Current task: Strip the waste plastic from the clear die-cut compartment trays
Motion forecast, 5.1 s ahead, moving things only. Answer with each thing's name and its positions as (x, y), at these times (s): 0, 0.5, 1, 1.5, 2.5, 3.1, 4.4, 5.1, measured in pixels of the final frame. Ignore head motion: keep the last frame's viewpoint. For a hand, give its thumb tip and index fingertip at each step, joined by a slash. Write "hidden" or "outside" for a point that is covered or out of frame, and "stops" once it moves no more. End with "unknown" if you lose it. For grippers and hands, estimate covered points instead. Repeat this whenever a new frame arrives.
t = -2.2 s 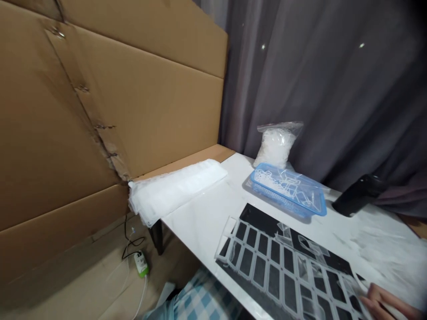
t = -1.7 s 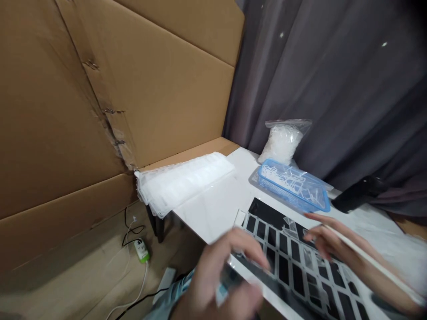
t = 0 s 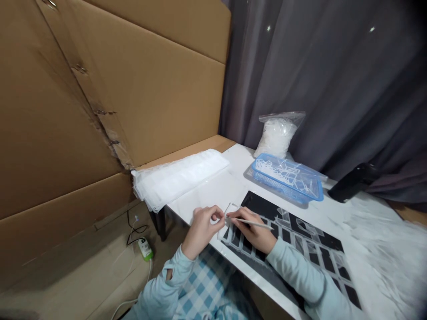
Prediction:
white pen-shaped craft tool: (252, 223) (250, 228) (254, 225) (258, 222) (294, 227) (285, 231) (282, 248) (314, 244)
translucent die-cut plastic grid sheet: (284, 244) (284, 244) (282, 243) (282, 241) (295, 255) (293, 251) (290, 252) (286, 247)
left hand: (223, 218)/(224, 220) (222, 218)/(223, 219) (224, 218)/(225, 218) (223, 210)/(224, 211) (250, 252)/(258, 246) (248, 229)/(246, 229) (245, 227)/(243, 229) (243, 226)/(242, 229)
right hand: (233, 220)/(228, 220) (233, 222)/(228, 223) (235, 220)/(229, 221) (238, 218)/(232, 217) (272, 224)/(266, 227) (263, 227)/(257, 231) (262, 233)/(255, 232) (289, 217)/(282, 213)

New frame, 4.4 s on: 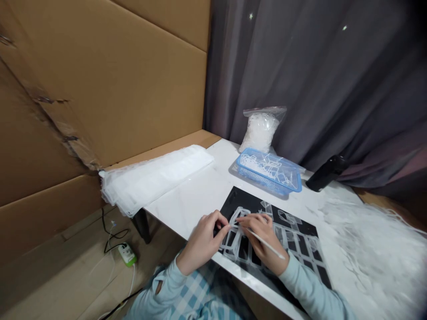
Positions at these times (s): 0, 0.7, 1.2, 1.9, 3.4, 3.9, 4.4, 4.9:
white pen-shaped craft tool: (264, 242) (293, 235) (328, 186) (332, 264) (258, 283) (249, 289) (324, 274) (287, 272)
left hand: (228, 224)/(227, 227) (226, 224)/(225, 227) (225, 221)/(223, 225) (223, 218)/(220, 217) (209, 254)/(221, 250) (209, 253)/(221, 251) (210, 252)/(222, 251) (216, 258)/(232, 256)
right hand: (245, 228)/(238, 228) (270, 211)/(264, 208) (307, 174)/(302, 172) (319, 257)/(325, 257) (233, 263)/(223, 250) (228, 266)/(217, 253) (303, 239)/(300, 224) (257, 249)/(250, 241)

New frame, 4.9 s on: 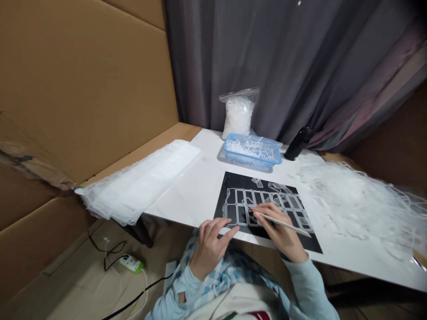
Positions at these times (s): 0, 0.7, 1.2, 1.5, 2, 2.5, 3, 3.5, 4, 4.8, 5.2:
white pen-shaped craft tool: (282, 223) (273, 231) (298, 233) (318, 231) (278, 214) (264, 211) (255, 216) (307, 208) (314, 218) (284, 228) (277, 248)
left hand: (226, 233)/(238, 228) (226, 231)/(240, 226) (224, 232)/(241, 227) (223, 232)/(240, 228) (231, 229)/(243, 208) (232, 229)/(242, 208) (234, 227)/(241, 210) (234, 227)/(242, 209) (232, 228)/(243, 210) (233, 230)/(250, 223) (235, 232)/(249, 224)
right hand: (258, 215)/(250, 211) (251, 228)/(243, 227) (277, 208)/(271, 196) (299, 203)/(297, 192) (257, 205)/(250, 202) (245, 207)/(239, 204) (243, 208)/(238, 204) (289, 193)/(284, 187) (289, 204)/(283, 197) (261, 225)/(253, 224) (257, 231)/(248, 225)

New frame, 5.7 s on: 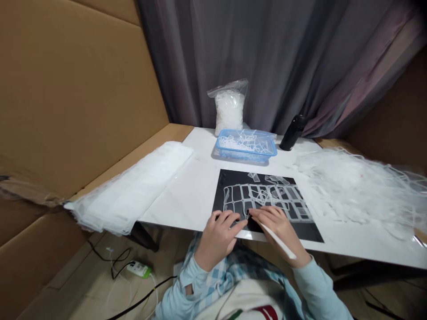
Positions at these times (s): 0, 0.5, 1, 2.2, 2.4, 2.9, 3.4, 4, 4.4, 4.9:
white pen-shaped craft tool: (276, 238) (279, 232) (280, 220) (313, 220) (342, 217) (284, 203) (272, 202) (262, 221) (265, 218) (268, 211)
left hand: (233, 231)/(247, 222) (233, 232)/(247, 221) (233, 232)/(247, 220) (232, 232)/(247, 221) (232, 231)/(247, 222) (255, 236)/(250, 211) (256, 227)/(251, 206) stops
right hand: (256, 223)/(247, 216) (261, 217)/(252, 210) (256, 218)/(253, 223) (285, 198)/(278, 188) (316, 189)/(314, 178) (261, 199)/(256, 197) (252, 202)/(248, 200) (249, 208)/(244, 204) (251, 201)/(245, 198) (256, 198)/(249, 195)

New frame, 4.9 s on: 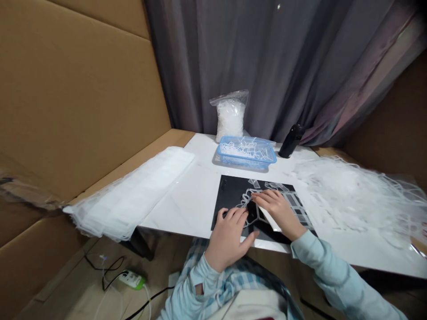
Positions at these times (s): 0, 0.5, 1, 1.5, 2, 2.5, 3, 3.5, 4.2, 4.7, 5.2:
white pen-shaped craft tool: (269, 218) (268, 200) (269, 200) (285, 189) (292, 175) (277, 193) (275, 201) (289, 197) (287, 194) (275, 209) (278, 242)
left hand: (257, 231)/(251, 214) (260, 230)/(253, 209) (264, 227)/(253, 209) (259, 222)/(253, 210) (258, 223)/(251, 207) (265, 228)/(260, 210) (264, 227)/(260, 211) (262, 226)/(260, 210) (267, 245)/(264, 226) (265, 243)/(262, 227) (259, 237)/(261, 229)
right hand: (257, 205)/(250, 201) (254, 202)/(251, 206) (255, 202)/(251, 206) (268, 181)/(261, 181) (273, 179)/(269, 180) (260, 199)/(258, 201) (260, 203)/(255, 204) (276, 187)/(269, 184) (269, 203)/(271, 208) (263, 218)/(266, 223) (260, 228)/(260, 227)

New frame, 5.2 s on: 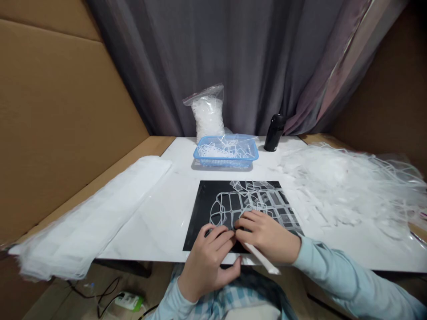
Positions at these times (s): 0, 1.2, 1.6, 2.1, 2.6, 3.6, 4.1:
white pen-shaped craft tool: (259, 256) (285, 183) (263, 194) (263, 223) (300, 184) (309, 234) (267, 246)
translucent die-cut plastic grid sheet: (252, 211) (253, 214) (251, 213) (251, 212) (257, 212) (247, 215) (241, 216)
left hand: (236, 254)/(239, 244) (235, 245)/(235, 239) (240, 228)/(244, 214) (242, 229)/(246, 216) (242, 229)/(247, 215) (220, 234)/(234, 220) (219, 249)/(228, 241)
right hand: (238, 242)/(239, 240) (261, 185)/(261, 191) (246, 203)/(247, 209) (246, 214)/(243, 216) (279, 175)/(274, 173) (266, 228)/(267, 236) (238, 243)/(236, 247)

